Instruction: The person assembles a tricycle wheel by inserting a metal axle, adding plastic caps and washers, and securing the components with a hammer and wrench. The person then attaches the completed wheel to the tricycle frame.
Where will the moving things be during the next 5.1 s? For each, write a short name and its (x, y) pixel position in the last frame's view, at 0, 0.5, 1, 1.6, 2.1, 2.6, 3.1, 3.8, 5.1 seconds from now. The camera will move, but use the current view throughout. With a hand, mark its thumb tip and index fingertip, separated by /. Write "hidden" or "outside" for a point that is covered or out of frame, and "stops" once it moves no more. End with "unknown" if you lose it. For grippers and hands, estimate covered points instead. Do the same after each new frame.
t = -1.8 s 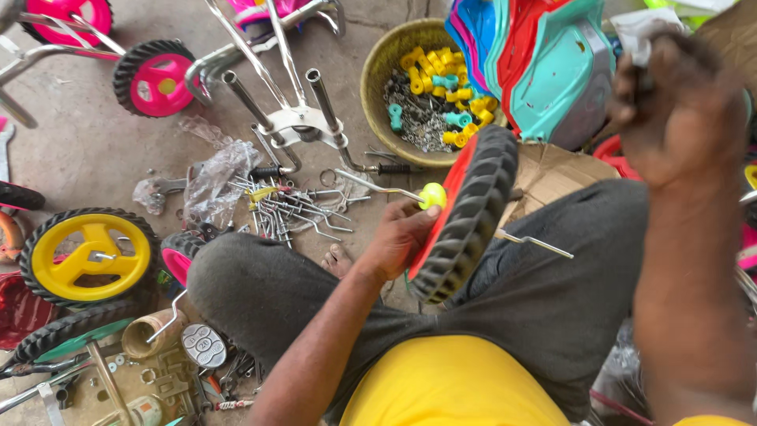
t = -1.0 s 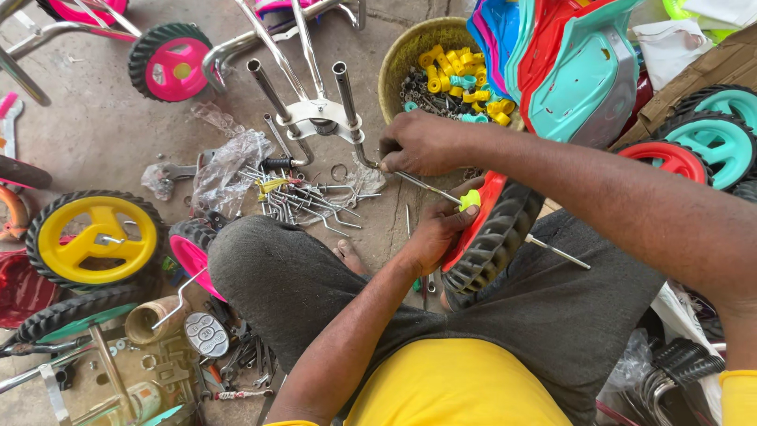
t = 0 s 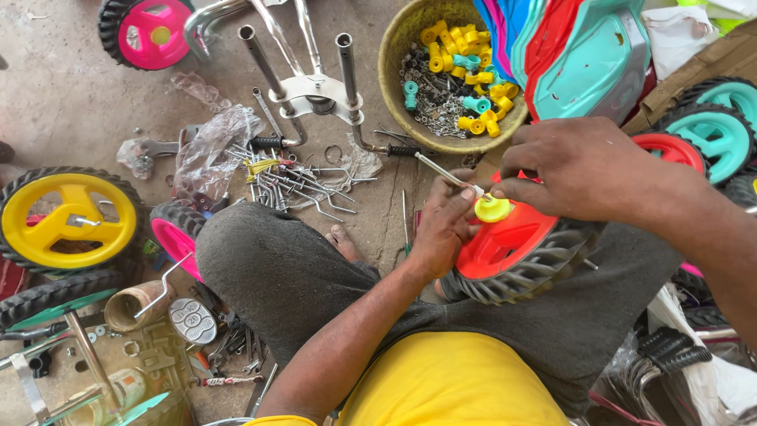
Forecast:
red wheel with black tyre and crank axle: (520, 237) (504, 240) (519, 228) (514, 210) (504, 171) (470, 122) (460, 128) (462, 128) (438, 114)
left hand: (472, 194)/(472, 177) (481, 210)/(482, 196) (489, 206)/(485, 203) (474, 196)/(483, 194) (451, 156)/(464, 151) (406, 122)/(410, 100) (419, 130)/(420, 113) (412, 131)/(418, 114) (392, 120)/(405, 107)
right hand: (499, 191)/(509, 171) (506, 193)/(506, 173) (533, 196)/(534, 175) (576, 180)/(589, 162) (536, 200)/(543, 192) (492, 143)/(492, 142) (481, 144)/(484, 144) (486, 143)/(491, 147) (485, 132)/(495, 116)

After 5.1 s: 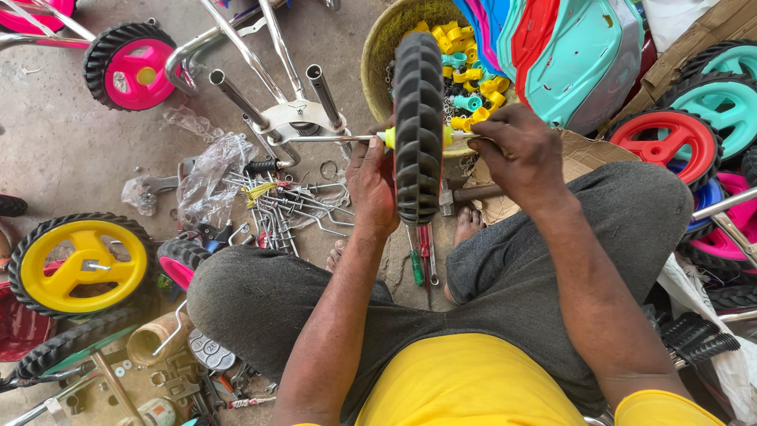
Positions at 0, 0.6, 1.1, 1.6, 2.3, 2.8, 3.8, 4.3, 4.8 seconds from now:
red wheel with black tyre and crank axle: (419, 130) (406, 123) (409, 124) (411, 126) (409, 128) (406, 126) (411, 126) (404, 125) (416, 129)
left hand: (373, 140)/(386, 125) (367, 140)/(388, 133) (368, 142)/(395, 138) (369, 141)/(386, 126) (366, 142)/(380, 130) (366, 141)/(383, 127) stops
right hand: (468, 144)/(476, 128) (472, 129)/(487, 105) (444, 143)/(442, 120) (442, 140)/(436, 130) (454, 138)/(443, 131) (454, 133)/(451, 118) (444, 139)/(442, 117) (439, 138)/(434, 114) (439, 139)/(435, 126)

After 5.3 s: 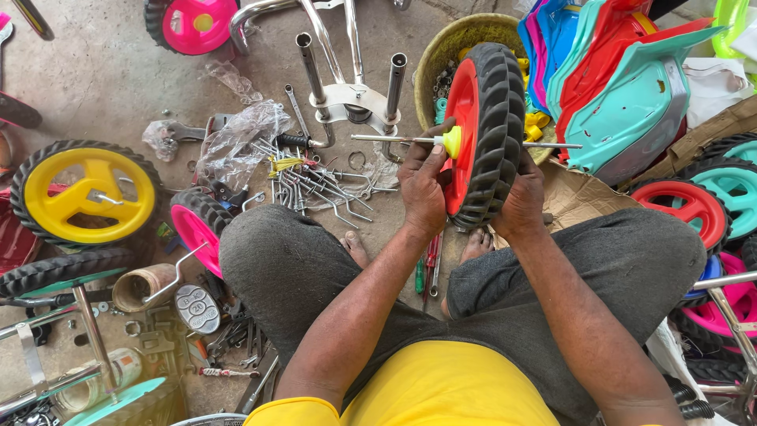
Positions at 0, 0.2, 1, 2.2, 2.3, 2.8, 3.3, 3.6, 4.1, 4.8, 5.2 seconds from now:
red wheel with black tyre and crank axle: (483, 137) (483, 138) (449, 129) (457, 136) (456, 136) (455, 132) (442, 124) stops
yellow plastic axle bracket: hidden hidden hidden hidden hidden hidden hidden hidden (576, 115) (573, 122) (520, 133)
left hand: (437, 144)/(447, 123) (437, 144)/(447, 124) (411, 141)/(430, 132) (415, 138)/(439, 134) (415, 137)/(439, 134) (409, 136)/(430, 137) (399, 126)/(418, 121) (402, 127)/(417, 121) (397, 128)/(413, 116) (397, 129)/(412, 117) (399, 131)/(419, 122)
right hand: (496, 157)/(499, 139) (498, 155)/(498, 140) (551, 162)/(551, 147) (512, 164)/(516, 139) (517, 160)/(518, 143) (530, 141)/(532, 132) (499, 145)/(496, 139) (499, 143)/(500, 132) (594, 125)/(603, 113) (572, 144)/(589, 133) (512, 147)/(532, 132)

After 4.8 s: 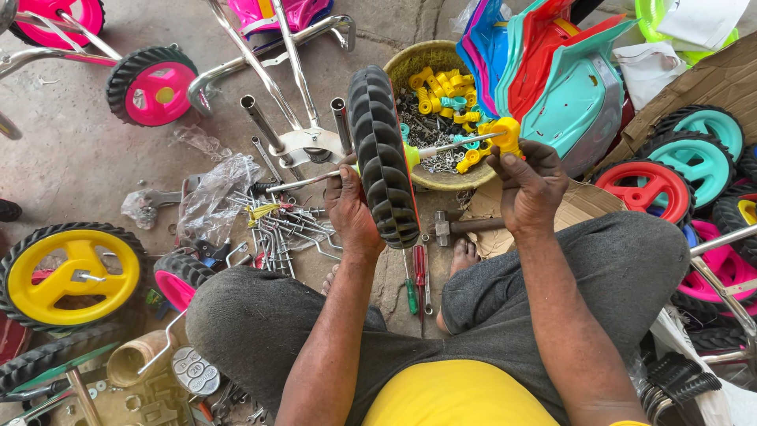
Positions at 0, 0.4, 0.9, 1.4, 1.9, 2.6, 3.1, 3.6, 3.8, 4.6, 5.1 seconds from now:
red wheel with black tyre and crank axle: (384, 157) (385, 161) (398, 167) (389, 164) (374, 155) (441, 212) (513, 317) (511, 312) (511, 314) (501, 302) (501, 297)
yellow plastic axle bracket: (506, 136) (461, 154) (445, 168) (444, 167) (431, 155) (478, 236) hidden hidden hidden hidden hidden
yellow plastic axle bracket: hidden hidden hidden hidden hidden (465, 151) (465, 151) (465, 151) (465, 151) (465, 151) (447, 146)
left hand: (342, 171)/(356, 157) (345, 172)/(364, 160) (357, 171)/(375, 164) (348, 170)/(361, 165) (334, 155)/(355, 140) (400, 190)/(417, 193) (488, 286)/(499, 287) (485, 283)/(497, 284) (486, 284)/(498, 284) (477, 277)/(483, 266) (475, 269)/(485, 272)
right hand: (510, 157)/(524, 144) (457, 168)/(472, 151) (433, 186)/(454, 167) (473, 158)/(470, 157) (460, 153)/(452, 149) (510, 90)/(509, 90) (457, 209)/(450, 203) (465, 219)/(456, 213) (462, 214)/(454, 210) (479, 163)/(468, 156) (450, 155)/(447, 141)

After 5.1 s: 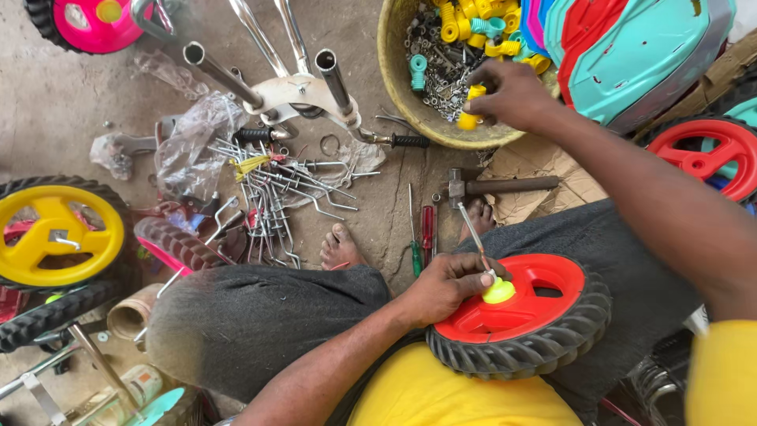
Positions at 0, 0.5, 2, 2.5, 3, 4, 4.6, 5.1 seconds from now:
red wheel with black tyre and crank axle: (518, 314) (521, 325) (509, 293) (460, 271) (422, 216) (404, 291) (423, 223) outside
yellow plastic axle bracket: hidden hidden (522, 340) (485, 308) (457, 249) (459, 298) (496, 204) outside
yellow plastic axle bracket: (472, 108) (462, 215) (450, 292) (416, 283) (374, 229) (345, 306) (364, 285) (209, 56)
left hand: (491, 276)/(502, 278) (494, 289)/(506, 290) (467, 272)/(472, 260) (423, 251)/(426, 233) (382, 210)/(392, 208) (353, 283)/(355, 259) (344, 252)/(324, 206) (191, 26)/(221, 6)
right hand: (475, 113)/(473, 91) (478, 195)/(470, 187) (436, 268)/(432, 254) (406, 256)/(402, 227) (492, 145)/(491, 128) (476, 298)/(464, 274) (513, 220)/(501, 176) outside

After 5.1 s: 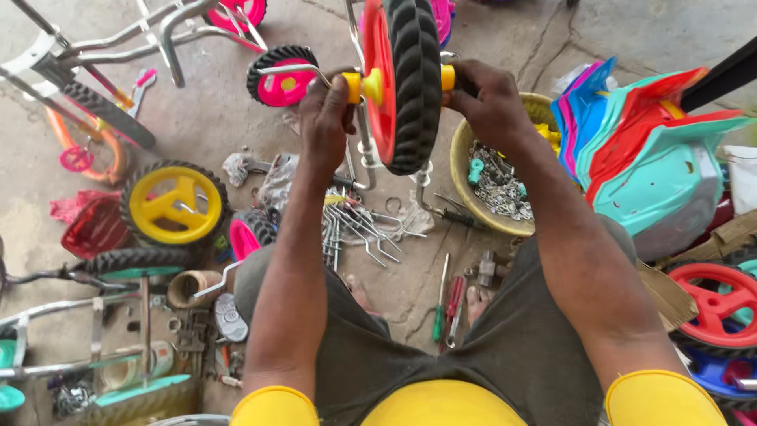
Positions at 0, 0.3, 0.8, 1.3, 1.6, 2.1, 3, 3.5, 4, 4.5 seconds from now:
red wheel with black tyre and crank axle: (401, 80) (406, 85) (382, 91) (388, 95) (398, 98) (393, 91) (405, 93) (424, 98) (429, 94) (416, 98)
yellow plastic axle bracket: (446, 78) (449, 89) (431, 105) (435, 109) (438, 109) (437, 110) (440, 111) (457, 112) (459, 112) (445, 120)
yellow plastic axle bracket: (350, 88) (360, 97) (352, 109) (359, 111) (362, 118) (358, 98) (366, 95) (379, 90) (388, 87) (378, 90)
left hand: (340, 84)/(354, 84) (359, 89)/(356, 94) (337, 84)/(354, 101) (342, 94)/(359, 100) (347, 97)/(359, 112) (349, 81)/(360, 75) (359, 70)/(365, 63) (375, 107)/(375, 72) (385, 103)/(385, 74) (377, 106)/(380, 83)
right hand: (440, 102)/(441, 73) (439, 109)/(444, 90) (429, 116)/(438, 93) (430, 120)/(436, 91) (432, 121)/(438, 93) (430, 121)/(444, 99) (433, 123)/(443, 97) (440, 118)/(439, 101) (442, 123)/(451, 102) (437, 131)/(443, 100)

